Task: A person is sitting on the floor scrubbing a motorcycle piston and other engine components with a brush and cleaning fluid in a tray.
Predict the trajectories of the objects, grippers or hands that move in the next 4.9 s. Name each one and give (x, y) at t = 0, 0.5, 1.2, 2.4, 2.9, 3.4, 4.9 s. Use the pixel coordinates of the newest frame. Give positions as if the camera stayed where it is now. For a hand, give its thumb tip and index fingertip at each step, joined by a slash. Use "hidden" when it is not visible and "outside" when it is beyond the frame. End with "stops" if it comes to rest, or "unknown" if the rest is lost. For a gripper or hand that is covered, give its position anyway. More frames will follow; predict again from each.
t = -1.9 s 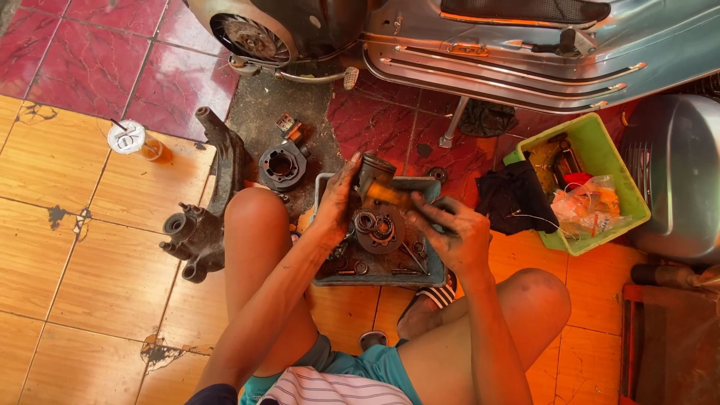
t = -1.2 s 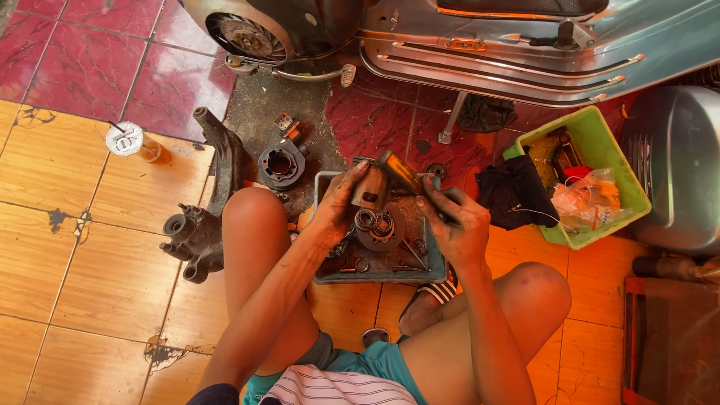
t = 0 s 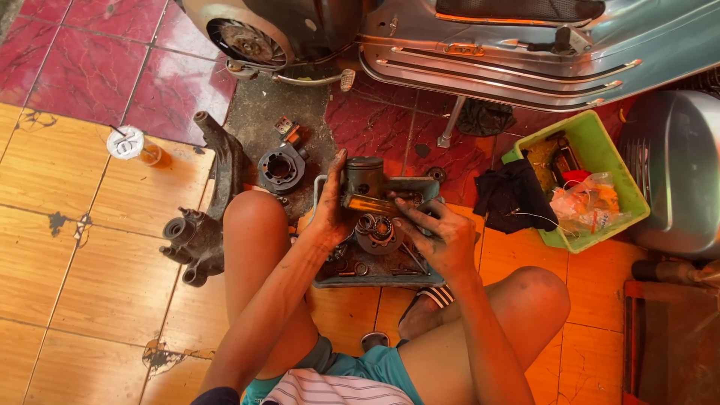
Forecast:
yellow scrub brush with dark handle: (388, 209) (377, 217) (383, 215) (401, 198) (409, 188) (396, 211) (399, 200)
left hand: (341, 150)/(368, 167) (334, 153)/(371, 173) (351, 149)/(364, 167) (352, 157)/(365, 160) (376, 182)/(364, 156) (349, 157)/(364, 164) (343, 161)/(356, 160)
right hand: (398, 221)/(397, 208) (389, 228)/(385, 214) (393, 228)/(396, 217) (406, 214)/(405, 196) (411, 207)/(417, 191) (397, 221)/(402, 207) (403, 216)/(401, 198)

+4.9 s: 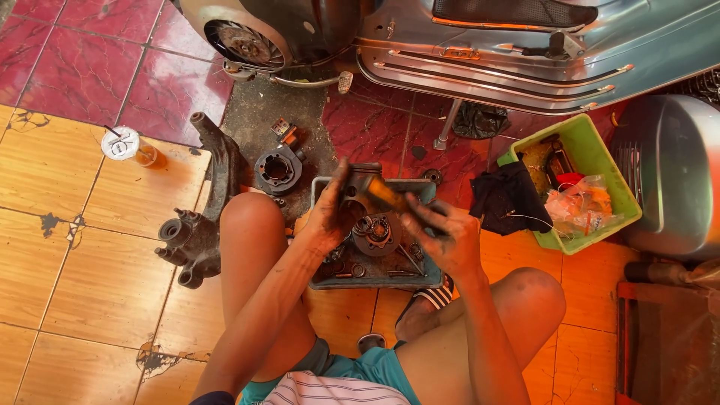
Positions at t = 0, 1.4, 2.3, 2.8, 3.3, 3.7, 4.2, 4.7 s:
metal piston: (362, 188) (368, 184) (377, 189) stops
yellow scrub brush with dark handle: (401, 202) (405, 201) (408, 211) (401, 212) (413, 193) (399, 212) (406, 198) (412, 192)
left hand: (345, 163)/(357, 162) (371, 172)/(367, 159) (368, 155)/(384, 162) (365, 171)/(374, 174) (356, 163)/(367, 172) (353, 170)/(363, 173) (361, 162)/(378, 173) (357, 170)/(375, 172)
right hand: (404, 218)/(403, 200) (409, 215)/(413, 199) (407, 223)/(412, 207) (407, 226)/(408, 207) (418, 211)/(423, 194) (404, 227)/(406, 209) (409, 215)/(413, 196) (416, 211)/(421, 193)

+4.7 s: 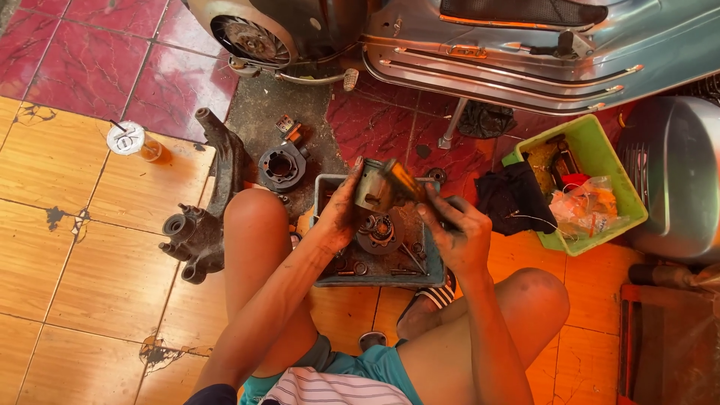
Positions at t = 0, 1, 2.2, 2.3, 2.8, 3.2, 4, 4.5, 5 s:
metal piston: (376, 186) (366, 191) (366, 189) (364, 191) (367, 192) (369, 191) (366, 192) (362, 195) (369, 205)
yellow scrub brush with dark handle: (415, 189) (387, 218) (411, 189) (396, 213) (403, 204) (397, 212) (397, 212) (401, 203) (414, 202)
left hand: (360, 167)/(378, 169) (348, 157)/(360, 171) (359, 153)/(365, 158) (366, 151)/(371, 158) (357, 157)/(366, 173) (359, 159)/(374, 172) (343, 150)/(374, 169) (352, 156)/(370, 168) (360, 163)/(373, 177)
right hand: (418, 209)/(424, 190) (394, 231)/(398, 216) (408, 205)/(417, 188) (403, 227)/(399, 205) (406, 216)/(411, 197) (401, 225)/(403, 207) (397, 225)/(403, 207) (401, 218)/(404, 201) (416, 216)/(417, 200)

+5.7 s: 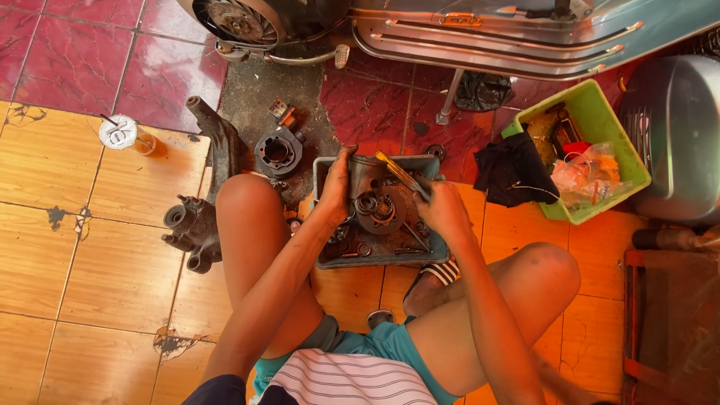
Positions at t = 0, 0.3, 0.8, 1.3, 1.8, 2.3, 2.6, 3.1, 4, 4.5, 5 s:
metal piston: (366, 178) (363, 172) (361, 171) (357, 174) (361, 177) (359, 175) (361, 179) (372, 174) (371, 179) (366, 185) (367, 192)
yellow scrub brush with dark handle: (403, 175) (395, 184) (393, 192) (383, 229) stops
left hand: (357, 140)/(360, 154) (351, 145)/(353, 155) (350, 150)/(347, 159) (340, 158)/(343, 162) (344, 156)/(343, 163) (344, 151)/(342, 160) (348, 152)/(344, 160) (370, 137)/(360, 145) (361, 158)/(387, 143) (350, 172)/(383, 157) (363, 183)/(397, 155)
right hand: (416, 196)/(417, 186) (398, 205)/(408, 197) (393, 224)/(404, 210) (380, 225)/(403, 207) (381, 221)/(382, 213) (386, 220)/(387, 210) (386, 206)/(389, 202) (408, 170)/(411, 168) (409, 166)/(408, 163) (418, 180)/(406, 182) (404, 204)/(402, 188)

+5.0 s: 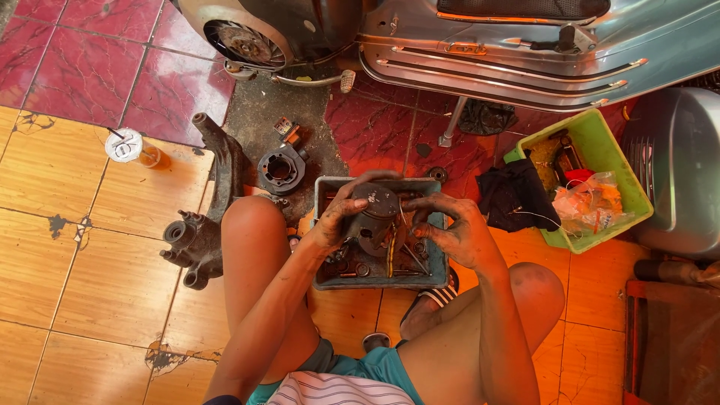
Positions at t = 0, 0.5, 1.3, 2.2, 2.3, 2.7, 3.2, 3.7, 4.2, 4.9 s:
metal piston: (371, 216) (387, 224) stops
left hand: (368, 207)/(402, 180) (382, 190)/(408, 180) (390, 190)/(411, 189) (375, 197)/(386, 191) (391, 192)/(413, 178) (390, 196)/(406, 183) (381, 203)/(412, 194) (376, 202)/(391, 196) (372, 194)/(388, 189) (369, 192)/(380, 193)
right hand: (408, 228)/(406, 212) (399, 243)/(402, 213) (405, 227)/(398, 217) (412, 221)/(407, 214) (412, 218)/(405, 213) (414, 219)/(403, 218) (409, 223)/(405, 215) (406, 224)/(410, 215) (403, 220)/(410, 222) (404, 226)/(412, 222)

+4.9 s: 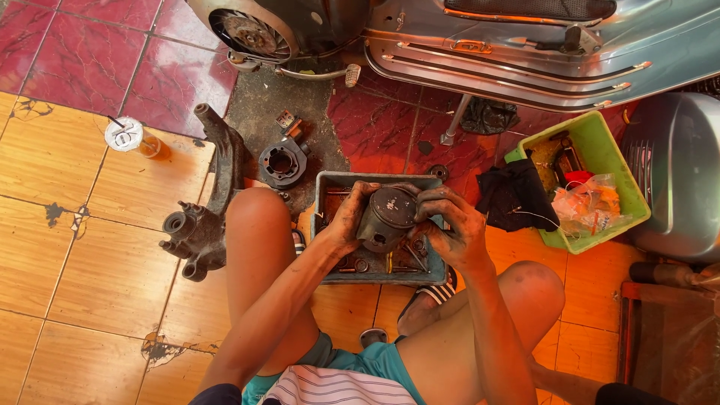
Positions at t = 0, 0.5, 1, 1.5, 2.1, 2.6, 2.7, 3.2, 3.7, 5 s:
metal piston: (386, 218) (380, 205) (381, 204) (379, 199) (385, 205) (386, 192) (387, 192) (382, 201) (382, 187) (382, 186)
left hand: (372, 186)/(383, 187) (365, 170)/(376, 175) (364, 186)/(398, 153) (359, 179)/(393, 157) (363, 184)/(379, 161) (362, 163)/(378, 163) (385, 171)/(389, 165) (379, 177)/(386, 169) (380, 176)/(391, 160) (406, 201)/(381, 162)
right hand: (407, 219)/(416, 216) (401, 219)/(404, 222) (410, 197)/(399, 181) (408, 192)/(393, 170) (390, 229)/(392, 178) (369, 212)/(399, 170) (369, 213)/(401, 171) (404, 194)/(403, 186) (390, 200)/(395, 169) (397, 192)/(404, 172)

